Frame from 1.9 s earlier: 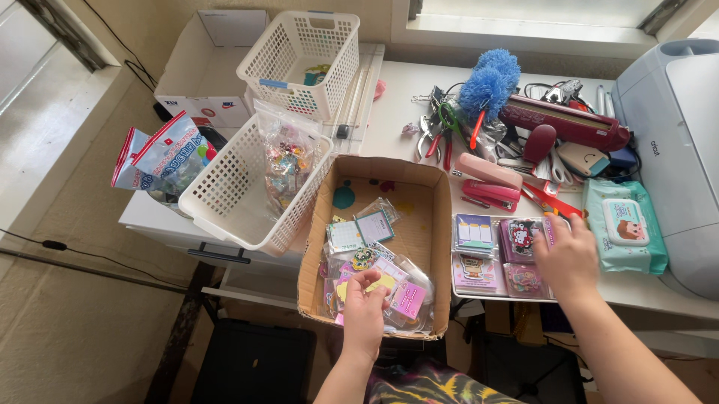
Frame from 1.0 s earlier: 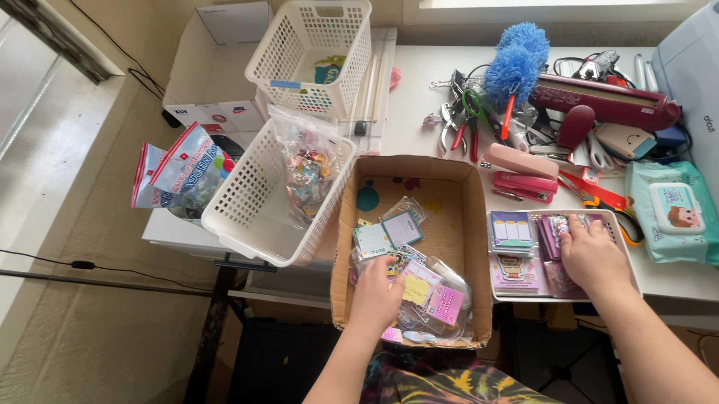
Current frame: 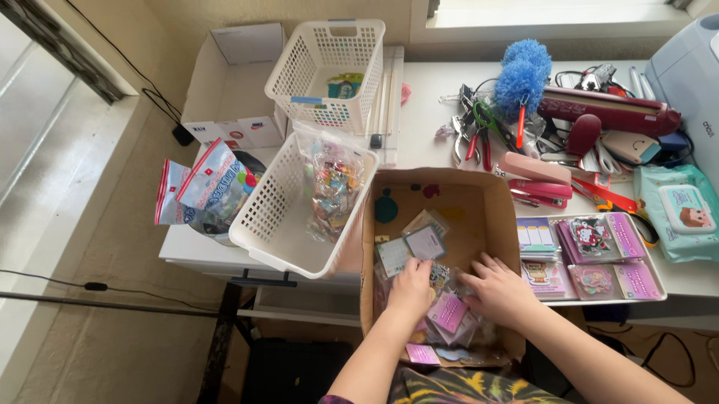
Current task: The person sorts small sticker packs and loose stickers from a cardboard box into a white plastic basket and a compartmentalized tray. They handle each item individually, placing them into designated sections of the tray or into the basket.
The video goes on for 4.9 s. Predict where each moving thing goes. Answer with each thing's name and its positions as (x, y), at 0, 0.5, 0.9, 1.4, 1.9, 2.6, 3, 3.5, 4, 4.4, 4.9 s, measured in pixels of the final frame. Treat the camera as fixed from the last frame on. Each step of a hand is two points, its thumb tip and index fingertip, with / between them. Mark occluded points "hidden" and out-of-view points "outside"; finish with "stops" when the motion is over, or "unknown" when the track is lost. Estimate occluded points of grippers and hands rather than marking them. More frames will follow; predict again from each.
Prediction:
pink-header pack of Powerpuff-style stickers: (438, 277) (438, 277) (438, 277) (436, 283) (434, 288) (500, 307) (511, 282) (597, 230) (591, 224) (594, 226) (605, 234)
pink-header pack of yellow-backed stickers: (439, 279) (416, 250) (396, 253) (380, 271) (385, 269) (453, 289) (468, 276) (462, 272) (429, 270) (395, 262) (371, 300)
left hand: (426, 286)/(430, 264) (403, 242)/(404, 235) (410, 266)/(397, 244) (383, 277)/(384, 258) (380, 279)/(369, 239) (459, 276)/(476, 293) (474, 273)/(476, 275) (461, 271)/(459, 266) (429, 271)/(426, 264) (394, 266)/(374, 246) (373, 302)/(391, 283)
right hand: (465, 301)/(461, 276) (458, 303)/(459, 289) (456, 274)/(445, 256) (444, 279)/(429, 271) (445, 274)/(441, 272) (487, 302)/(476, 293) (531, 298)/(519, 279) (607, 225)/(609, 208) (566, 244)/(568, 221) (568, 239)/(577, 214) (456, 280)/(454, 266)

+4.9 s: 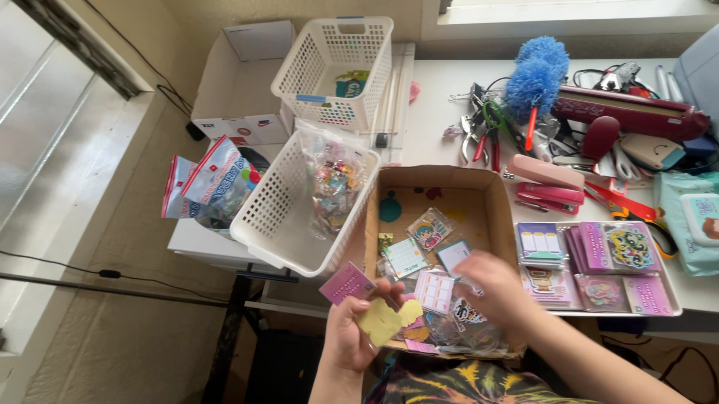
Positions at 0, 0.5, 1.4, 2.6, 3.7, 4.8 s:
pink-header pack of yellow-backed stickers: (365, 305) (376, 305) (381, 279) (358, 289) (343, 293) (383, 280)
mint dotted Note pad: (404, 258) (404, 258) (404, 258) (404, 258) (423, 252) (424, 259)
pink grid planner notepad: (434, 291) (436, 286) (439, 280) (443, 278) (452, 266) (461, 247)
left hand: (366, 307)/(386, 289) (364, 313)/(357, 314) (384, 300)/(393, 271) (358, 291)/(328, 255) (343, 296)/(327, 262) (382, 285)/(388, 260)
right hand: (455, 287)/(454, 273) (402, 311)/(412, 303) (467, 274)/(471, 272) (408, 334)/(389, 315) (409, 295)/(395, 290) (477, 278)/(485, 292)

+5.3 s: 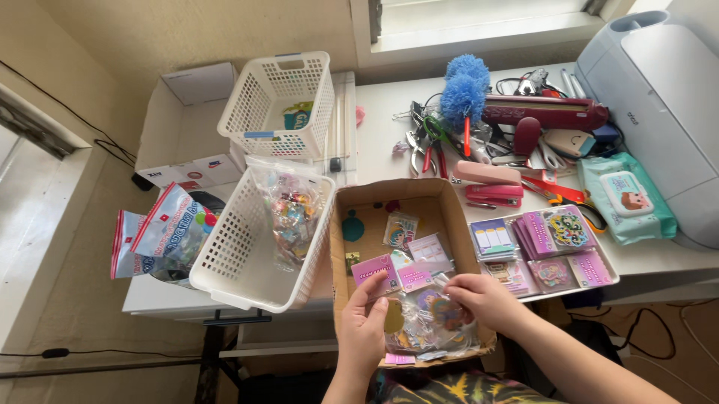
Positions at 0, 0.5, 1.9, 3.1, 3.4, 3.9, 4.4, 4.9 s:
pink-header pack of yellow-backed stickers: (381, 294) (351, 323) (519, 316) (553, 333) (555, 340) (556, 345) (561, 365) (537, 369)
pink-header pack with round purple sticker: (433, 296) (419, 285) (555, 316) (586, 338) (588, 348) (598, 353) (591, 385) (555, 385)
left hand: (384, 300)/(388, 275) (353, 329)/(356, 304) (516, 312)/(513, 292) (544, 336)/(552, 311) (539, 329)/(546, 313) (556, 343)/(557, 323) (553, 342)/(558, 334) (543, 336)/(536, 324)
right hand: (447, 293)/(447, 303) (424, 294)/(418, 254) (564, 311)/(560, 311) (623, 364)/(607, 350) (613, 381)/(588, 367) (601, 337)/(592, 340) (572, 358)/(572, 363) (550, 385)/(524, 355)

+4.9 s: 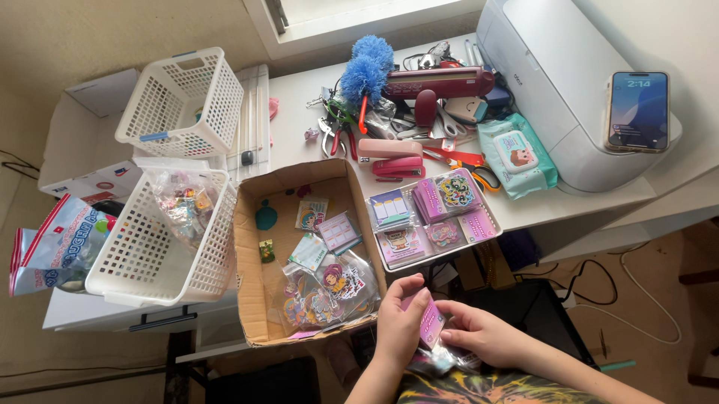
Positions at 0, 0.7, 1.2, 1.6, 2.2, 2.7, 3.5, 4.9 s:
pink-header pack of yellow-backed stickers: (427, 323) (454, 306) (457, 273) (461, 239) (459, 235) hidden hidden hidden
pink-header pack with round purple sticker: (437, 334) (458, 307) (461, 271) (466, 235) (463, 230) stops
mint dotted Note pad: (308, 252) (308, 252) (308, 252) (308, 252) (308, 252) (308, 252) (308, 252) (270, 304)
clear bags of cartoon stickers: (342, 286) (342, 286) (342, 286) (342, 286) (342, 286) (341, 288) (337, 294) (309, 296)
left hand: (426, 292)/(423, 282) (446, 291)/(446, 273) (435, 270)/(430, 255) (454, 259)/(438, 228) (446, 268)/(440, 243) (352, 302)/(311, 264) (326, 312)/(340, 294) (264, 302)/(253, 309)
right hand: (440, 336)/(423, 313) (477, 302)/(442, 295) (485, 267)/(485, 251) (482, 235)/(493, 217) (475, 244)/(476, 235) (416, 255)/(409, 242) (362, 276)/(359, 256) (361, 256)/(338, 224)

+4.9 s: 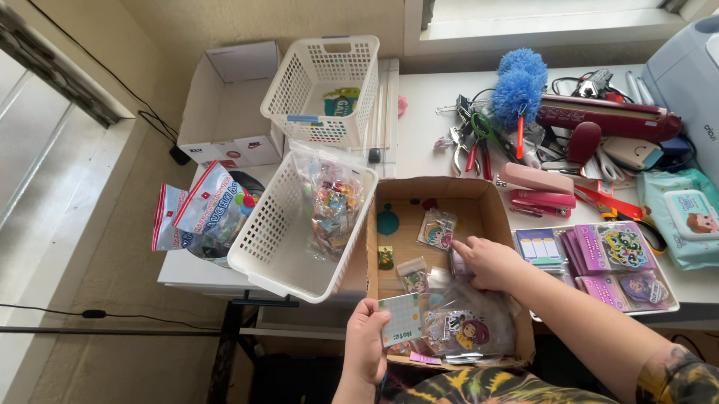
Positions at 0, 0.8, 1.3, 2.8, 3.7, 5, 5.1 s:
mint dotted Note pad: (400, 319) (427, 309) (440, 314) hidden hidden hidden hidden
teal-bordered white notepad: (461, 267) (435, 302) (453, 305) hidden (536, 373) (541, 247) (530, 249)
pink grid planner notepad: (462, 260) (454, 320) (480, 319) (523, 376) (549, 374) (554, 245) (540, 248)
left hand: (387, 313)/(376, 318) (404, 282)/(430, 278) (440, 303)/(443, 281) (502, 301)/(540, 343) (543, 353)/(565, 352) (483, 312)/(490, 309) (477, 315)/(483, 310)
right hand: (476, 282)/(454, 242) (467, 337)/(451, 324) (502, 338)/(473, 327) (550, 373)/(512, 361) outside/(529, 323) (571, 252)/(566, 241) (558, 256)/(551, 244)

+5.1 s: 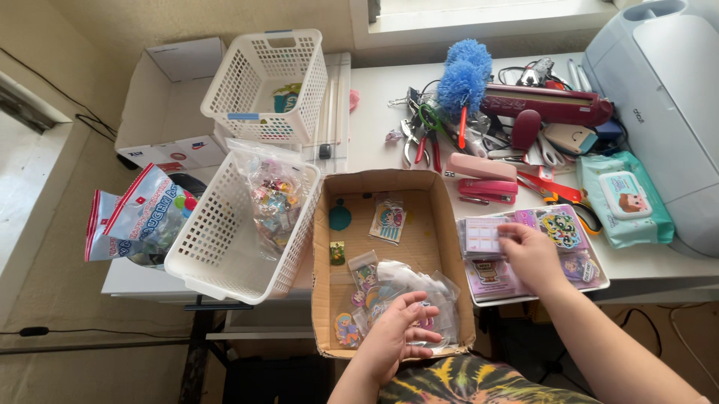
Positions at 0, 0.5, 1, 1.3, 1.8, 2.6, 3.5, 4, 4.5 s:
pink grid planner notepad: (484, 236) (477, 240) (477, 241) (481, 255) (488, 278) stops
clear bags of cartoon stickers: (416, 303) (416, 303) (416, 303) (416, 303) (416, 303) (416, 303) (411, 312) (376, 273) (411, 314)
left hand: (418, 304)/(427, 299) (419, 316)/(426, 309) (419, 326)/(427, 316) (420, 325)/(428, 316) (430, 334)/(436, 323) (406, 329)/(413, 318) (411, 323)/(385, 266) (381, 283)/(356, 255) (405, 290)/(381, 271)
right hand: (502, 242)/(496, 231) (494, 263)/(466, 219) (496, 248)/(479, 234) (512, 245)/(498, 231) (496, 304)/(484, 273) (494, 240)/(495, 224) (457, 344)/(453, 312) (455, 314)/(451, 286) (449, 288)/(443, 262)

